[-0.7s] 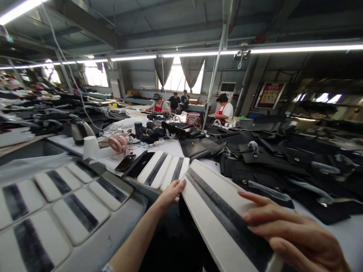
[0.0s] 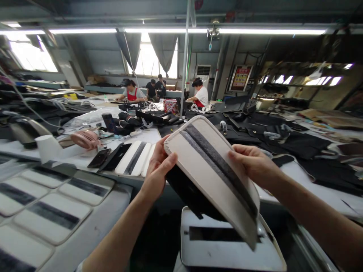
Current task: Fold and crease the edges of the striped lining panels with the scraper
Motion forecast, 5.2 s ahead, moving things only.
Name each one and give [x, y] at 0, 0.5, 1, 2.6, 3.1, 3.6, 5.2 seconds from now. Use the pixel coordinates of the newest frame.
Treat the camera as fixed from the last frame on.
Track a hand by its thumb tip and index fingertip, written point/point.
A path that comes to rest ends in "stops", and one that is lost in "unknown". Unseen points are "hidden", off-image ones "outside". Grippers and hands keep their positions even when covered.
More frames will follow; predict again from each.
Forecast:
white striped panel with black lining: [213, 174] [236, 177] [240, 183] [228, 221] [222, 227] [222, 227] [206, 210]
inside-out white bag body with piped base: [224, 238] [224, 238] [224, 238] [192, 249] hidden hidden hidden
left hand: [175, 153]/[175, 139] [194, 202]/[199, 199] [193, 212]/[191, 213] [181, 227]/[185, 225] [179, 221]/[189, 221] [179, 220]/[193, 222] unknown
right hand: [228, 154]/[229, 159] [258, 164]/[257, 167] [257, 173]/[258, 176] [222, 205]/[234, 208] [214, 213]/[225, 215] [217, 213]/[211, 208] [204, 242]/[196, 228]

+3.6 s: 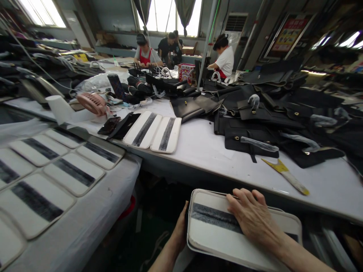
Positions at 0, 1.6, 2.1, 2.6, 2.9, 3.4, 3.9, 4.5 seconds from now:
white striped panel with black lining: [244, 229] [234, 216] [237, 223] [245, 230] [251, 230] [255, 229] stops
right hand: [233, 205]/[226, 197] [215, 231]/[206, 214] [212, 231]/[200, 210] [211, 228]/[199, 209] [210, 228]/[202, 210] [208, 233]/[204, 211] stops

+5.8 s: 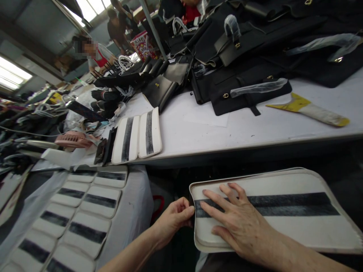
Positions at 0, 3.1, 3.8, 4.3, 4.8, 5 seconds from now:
white striped panel with black lining: [269, 208] [258, 203] [260, 202] [257, 198] [257, 198] [254, 200]
left hand: [195, 208]/[187, 213] [345, 247]/[355, 228] [349, 249]/[349, 229] [348, 250]/[349, 226] [345, 249]/[341, 223] [350, 252]/[341, 226]

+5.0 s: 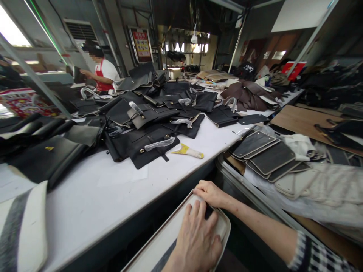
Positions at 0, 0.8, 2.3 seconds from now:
left hand: [222, 238]/[215, 222] [219, 237]/[216, 216] [215, 235]/[211, 201]
right hand: [194, 190]/[199, 199] [213, 200]/[218, 213] [214, 210]/[209, 211]

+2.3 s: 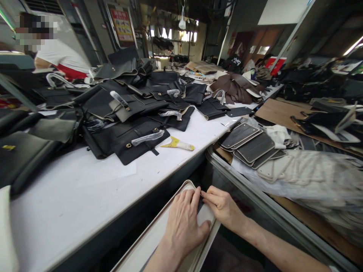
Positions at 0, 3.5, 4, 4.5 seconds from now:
white striped panel with black lining: [167, 238] hidden hidden [171, 229]

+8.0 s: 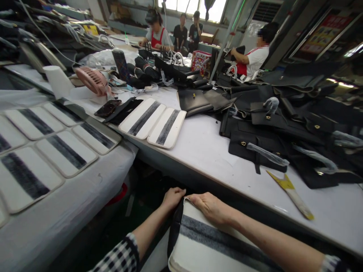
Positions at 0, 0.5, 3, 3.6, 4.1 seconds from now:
white striped panel with black lining: [221, 243] [233, 249] [224, 240] [233, 254] [233, 254]
left hand: [190, 184]/[188, 193] [203, 210]/[197, 199] outside outside outside
right hand: [191, 196]/[186, 207] [223, 216]/[210, 205] outside outside outside

